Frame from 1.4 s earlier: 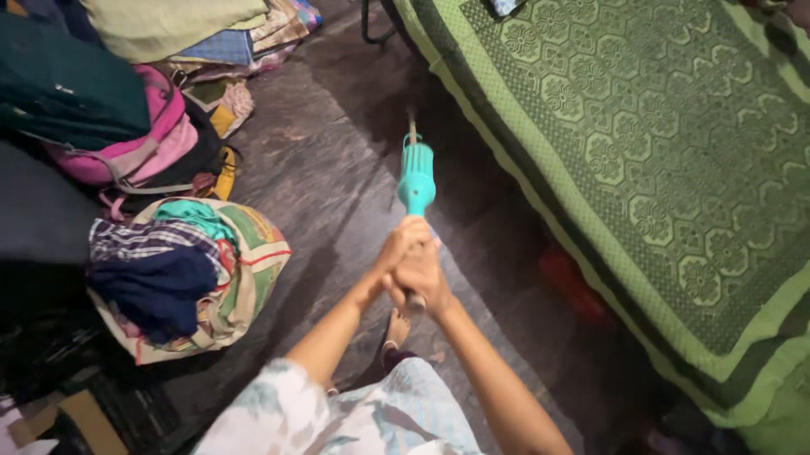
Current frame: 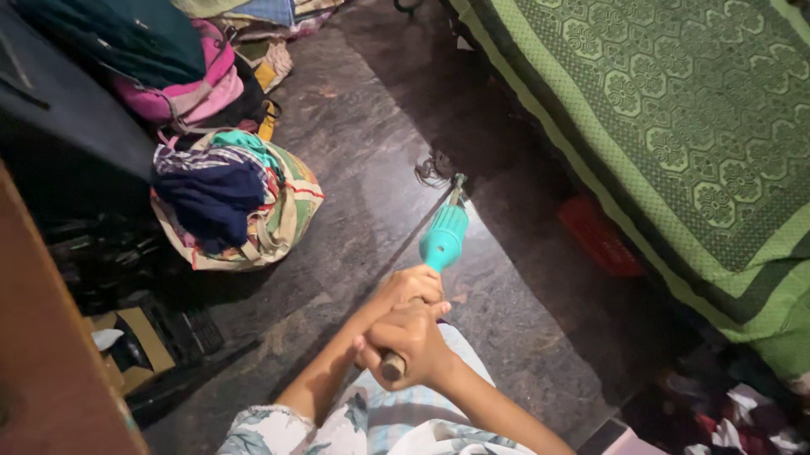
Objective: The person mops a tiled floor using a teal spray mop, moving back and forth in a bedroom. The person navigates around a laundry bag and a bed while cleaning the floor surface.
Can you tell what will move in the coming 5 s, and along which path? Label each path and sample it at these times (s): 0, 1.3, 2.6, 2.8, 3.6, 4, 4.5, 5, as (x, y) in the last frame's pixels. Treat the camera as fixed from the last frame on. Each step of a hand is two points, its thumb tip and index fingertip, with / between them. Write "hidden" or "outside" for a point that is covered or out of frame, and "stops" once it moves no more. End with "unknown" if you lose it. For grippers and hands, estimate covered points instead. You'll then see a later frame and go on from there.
string mop with teal wringer: (443, 239) (484, 261) (543, 219) (537, 234) (359, 397) (401, 319) (443, 201) (438, 258)
left hand: (449, 311)/(434, 308) (476, 358)/(460, 329) (538, 280)/(531, 271) (527, 295)/(516, 292) outside (454, 386)/(446, 385) (479, 265)/(481, 256) (488, 321)/(488, 318)
right hand: (363, 341)/(386, 356) (386, 385)/(400, 386) (491, 284)/(507, 297) (492, 298)/(509, 317) outside outside (464, 276)/(466, 283) (477, 376)/(479, 374)

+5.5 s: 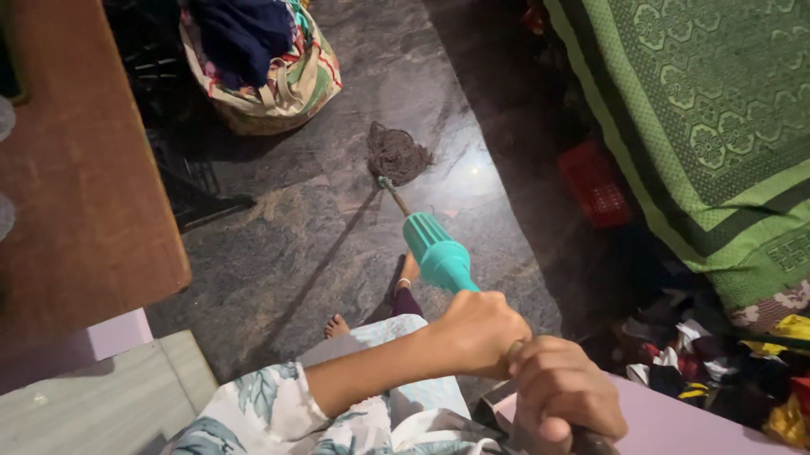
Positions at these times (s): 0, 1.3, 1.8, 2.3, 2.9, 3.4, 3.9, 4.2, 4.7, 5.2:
string mop with teal wringer: (439, 257) (464, 139) (453, 248) (472, 275) (512, 194) (509, 284) (472, 383) (493, 327) (555, 200) (548, 289)
left hand: (519, 365)/(506, 355) (507, 209)/(497, 216) (503, 381)/(506, 365) (516, 397)/(517, 382) (504, 279)/(512, 272) (524, 418)/(538, 406) outside (482, 437)/(485, 427) (525, 269)/(528, 263) (516, 375)/(525, 374)
right hand: (558, 436)/(548, 413) (491, 224)/(506, 237) (495, 397)/(496, 415) (525, 450)/(516, 438) (491, 284)/(505, 299) (538, 424)/(531, 431) outside (459, 454)/outside (510, 259)/(523, 272) (510, 375)/(517, 399)

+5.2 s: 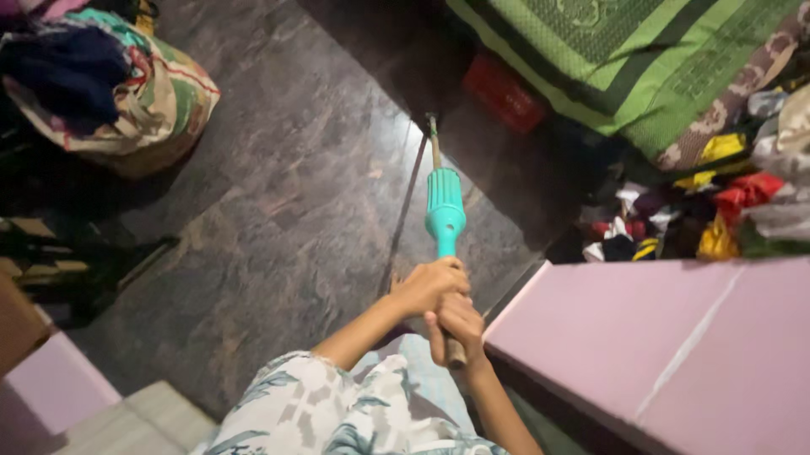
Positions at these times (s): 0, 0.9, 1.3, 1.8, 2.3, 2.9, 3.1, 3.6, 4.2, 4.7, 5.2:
string mop with teal wringer: (444, 212) (432, 320) (479, 194) (438, 206) (394, 345) (396, 192) (390, 131) (380, 145) (339, 295) (355, 223) (303, 73)
left hand: (458, 300)/(465, 295) (483, 433)/(490, 421) (529, 286)/(539, 273) (465, 279)/(468, 274) (478, 426)/(481, 408) (455, 264)/(449, 260) (436, 195)/(437, 189) (438, 214)/(436, 202) (453, 303)/(437, 310) (466, 253)/(455, 257) (383, 122)/(376, 117)
right hand: (428, 309)/(441, 327) outside (552, 281)/(544, 275) (454, 288)/(454, 294) outside (410, 296)/(422, 293) (398, 206)/(413, 214) (402, 216)/(418, 234) outside (604, 375)/(567, 349) (417, 108)/(413, 121)

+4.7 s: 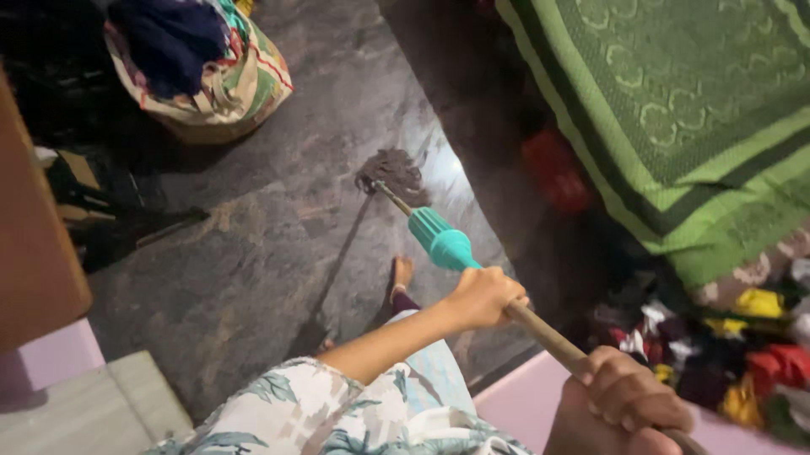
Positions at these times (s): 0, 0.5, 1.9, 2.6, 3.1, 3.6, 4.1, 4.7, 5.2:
string mop with teal wringer: (443, 243) (426, 101) (420, 197) (431, 73) (445, 141) (436, 108) outside (430, 5) (408, 35)
left hand: (522, 306)/(510, 306) (467, 165)/(463, 158) (470, 249)/(467, 250) (475, 126)/(463, 130) (510, 214)/(502, 211) (499, 181)/(496, 176) (478, 65)/(474, 64) (481, 80)/(467, 88) (438, 130)/(429, 120)
right hand: (676, 454)/(630, 421) (526, 166)/(516, 175) (526, 311)/(526, 323) (470, 121)/(476, 138) (510, 199)/(525, 215) (526, 198)/(507, 188) (476, 41)/(481, 56) (460, 62)/(476, 80) (398, 110)/(423, 122)

